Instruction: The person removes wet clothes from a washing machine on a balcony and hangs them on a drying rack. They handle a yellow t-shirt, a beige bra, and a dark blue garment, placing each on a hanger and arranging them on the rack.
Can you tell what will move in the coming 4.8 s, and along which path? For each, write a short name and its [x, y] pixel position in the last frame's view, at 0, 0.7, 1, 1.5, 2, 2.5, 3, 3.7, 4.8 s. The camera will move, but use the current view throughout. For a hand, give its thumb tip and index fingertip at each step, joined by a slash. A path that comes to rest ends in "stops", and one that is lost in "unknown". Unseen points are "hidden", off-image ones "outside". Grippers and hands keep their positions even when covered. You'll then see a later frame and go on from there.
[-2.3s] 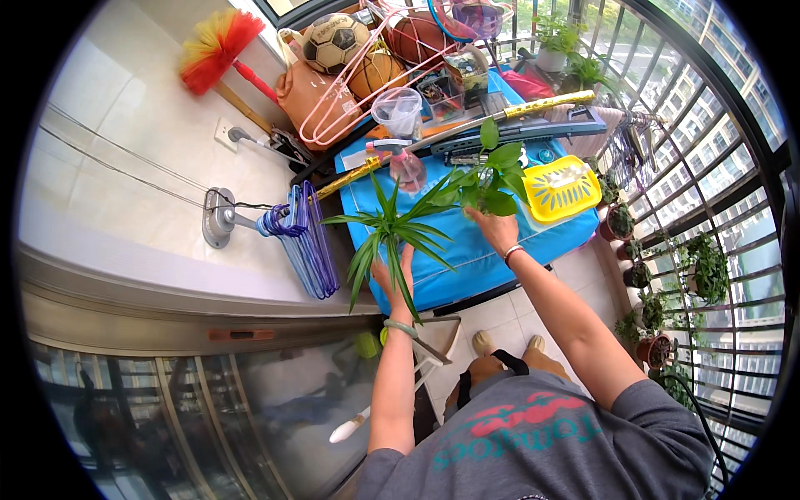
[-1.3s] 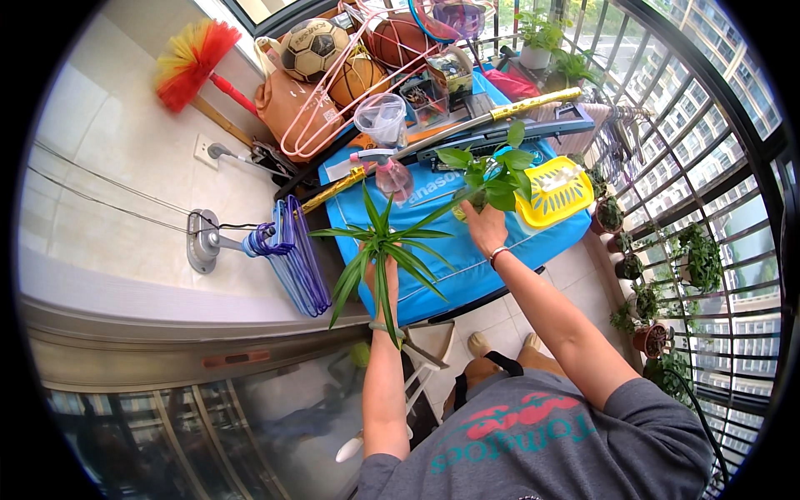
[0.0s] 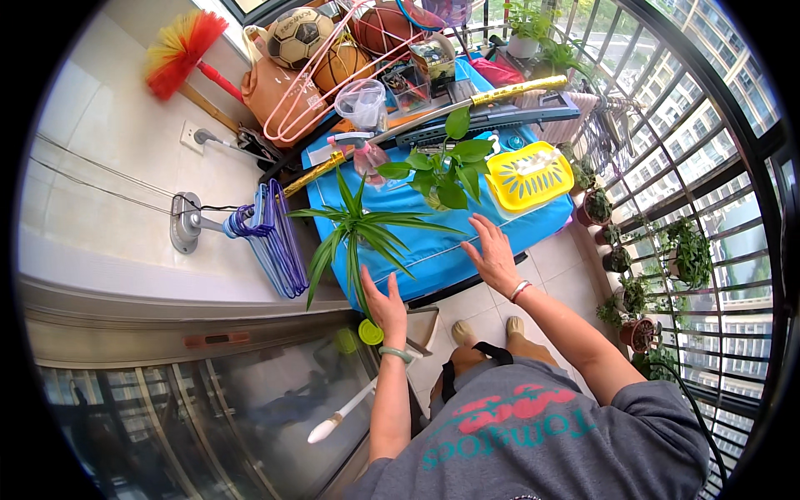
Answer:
left hand: [391, 275]/[362, 265] [356, 307]/[339, 303] [359, 309]/[342, 302] [362, 308]/[343, 303] [381, 315]/[363, 313] [491, 334]/[497, 328] [505, 341]/[512, 335] [496, 411]/[509, 393] [542, 424]/[547, 418]
right hand: [469, 241]/[474, 222] [556, 219]/[554, 220] [554, 222]/[553, 226] [552, 224]/[550, 230] [551, 234]/[544, 239] [547, 288]/[534, 294] [545, 302]/[531, 306] [554, 376]/[526, 382] [573, 395]/[561, 400]

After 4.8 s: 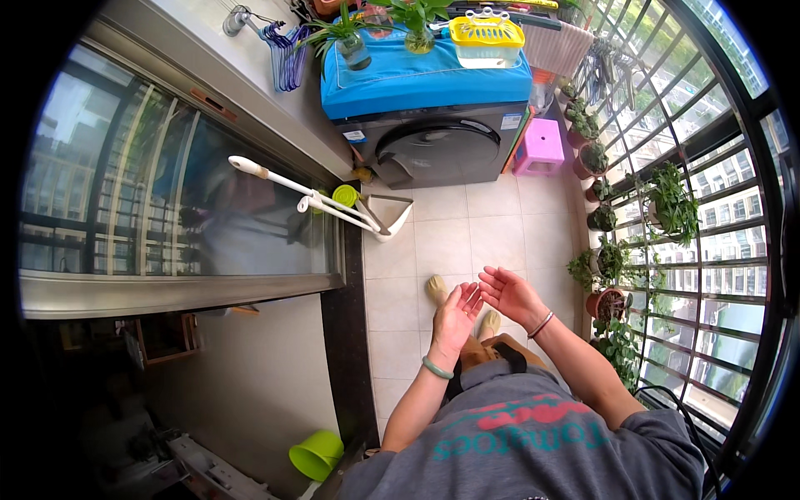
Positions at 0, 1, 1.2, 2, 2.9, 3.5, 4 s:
left hand: [458, 287]/[466, 284] [419, 178]/[427, 177] [449, 153]/[453, 153] [492, 136]/[488, 128] [491, 143]/[489, 137] stops
right hand: [502, 268]/[487, 269] [476, 152]/[468, 156] [481, 144]/[484, 143] [486, 147]/[487, 140] [491, 147]/[491, 140] stops

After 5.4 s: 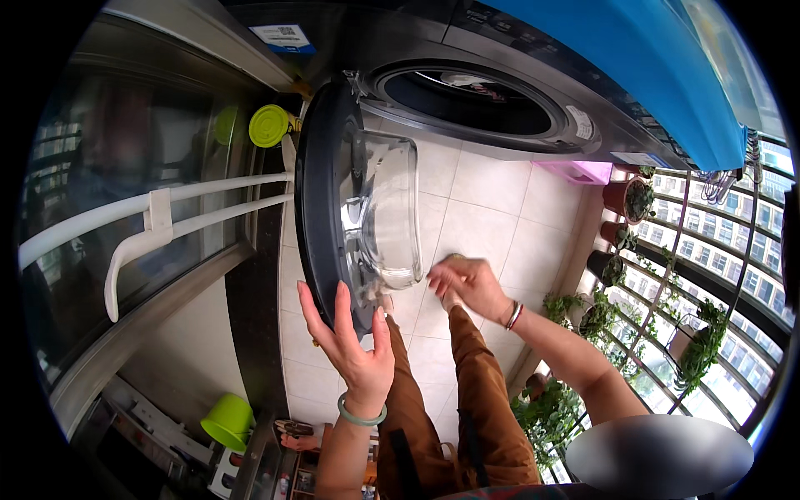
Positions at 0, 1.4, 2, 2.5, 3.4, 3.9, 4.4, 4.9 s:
round washing machine door: [350, 212] [321, 216] stops
yellow and white t-shirt: hidden [484, 173] [454, 156] [469, 184] [454, 289] outside hidden hidden
beige bra: hidden [482, 105] [493, 102] [503, 100] [503, 100] [503, 100] [503, 100] hidden
left hand: [370, 311]/[337, 285] [472, 119]/[470, 108] [435, 166]/[438, 162] [422, 195]/[453, 188] [402, 308]/[408, 286] outside unknown
right hand: [435, 271]/[431, 279] [501, 181]/[501, 175] [515, 84]/[511, 76] [495, 177]/[480, 171] [542, 318]/[512, 298] [670, 466]/[661, 450] unknown

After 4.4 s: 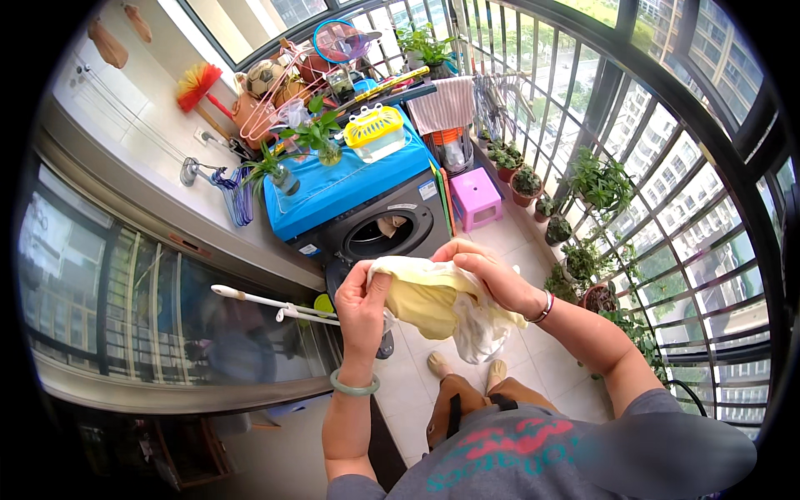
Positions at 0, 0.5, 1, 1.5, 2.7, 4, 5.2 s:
yellow and white t-shirt: [444, 304] [430, 317] [431, 321] [420, 308] [461, 300] [469, 201] [493, 124]
left hand: [388, 265]/[393, 268] [368, 248]/[367, 257] [390, 275]/[383, 277] [309, 295]/[315, 271] [421, 241]/[410, 181] [437, 194]/[450, 199] [476, 113]/[490, 124]
right hand: [449, 264]/[434, 266] [484, 240]/[479, 233] [419, 263]/[421, 247] [500, 201]/[484, 190] [466, 251]/[454, 226] [470, 145]/[446, 134] [510, 105]/[510, 110]

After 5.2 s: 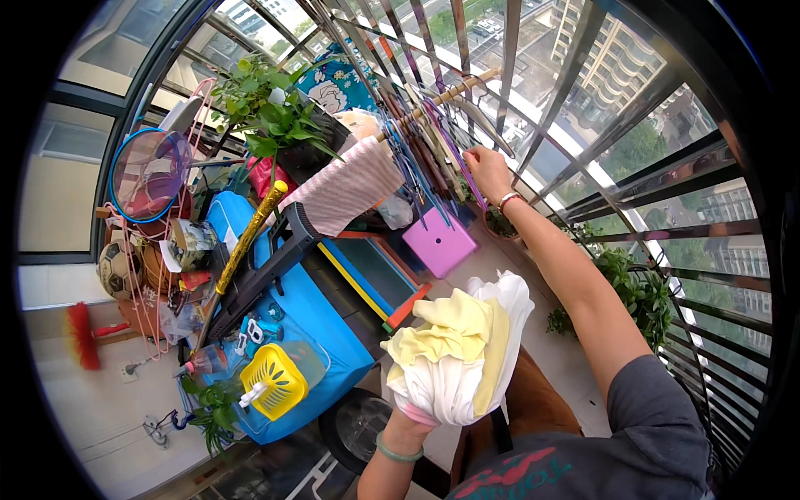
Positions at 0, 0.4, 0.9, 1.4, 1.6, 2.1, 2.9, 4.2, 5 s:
yellow and white t-shirt: [456, 350] [441, 310] [434, 309] [438, 320] [439, 324] [443, 335] [458, 356] outside outside
magenta clothes hanger: [465, 172] [464, 172] [464, 163] [460, 157] [463, 159] [464, 160] [498, 223] outside outside
left hand: [416, 349]/[448, 326] [408, 304]/[448, 283] [400, 293]/[443, 273] unknown
right hand: [465, 153]/[466, 158] [450, 144]/[461, 151] [449, 145]/[459, 147] [453, 151]/[460, 150] [454, 157]/[460, 154] [456, 148]/[462, 147] [498, 233]/[507, 232] outside outside

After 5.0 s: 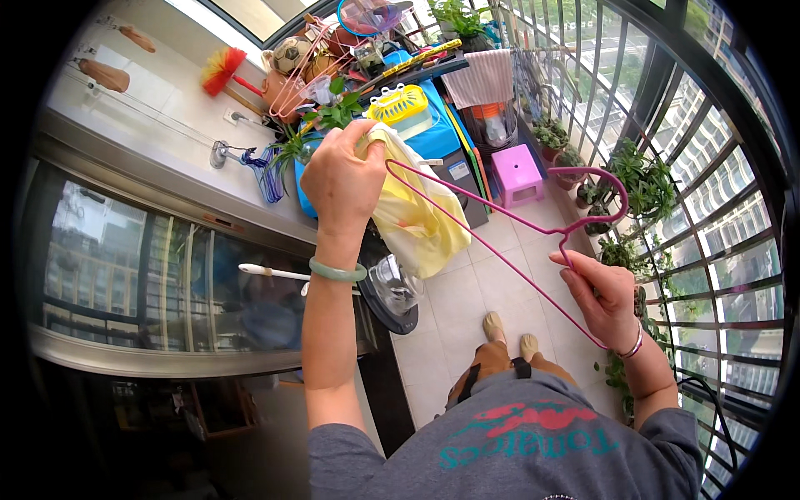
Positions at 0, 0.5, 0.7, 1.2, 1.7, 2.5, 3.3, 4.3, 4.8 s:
yellow and white t-shirt: [415, 210] [487, 286] [491, 286] [442, 299] [412, 362] [300, 460] [258, 483] [221, 443] [199, 460]
magenta clothes hanger: [531, 250] [499, 235] [505, 241] [441, 239] [346, 327] [235, 416] [205, 462] [184, 420] [181, 447]
left hand: [376, 139]/[372, 125] [459, 218]/[472, 198] [478, 222]/[468, 203] [414, 230]/[399, 213] [327, 329]/[320, 320] [215, 450]/[212, 434] [202, 475]/[204, 471] [221, 463]/[220, 460] [186, 459]/[178, 455]
right hand: [566, 277]/[557, 253] [528, 261]/[525, 239] [543, 240]/[545, 217] [523, 253]/[531, 242] [490, 226]/[493, 216] [292, 378]/[287, 357] [234, 442]/[227, 429] [186, 412]/[187, 406] [187, 444]/[187, 441]

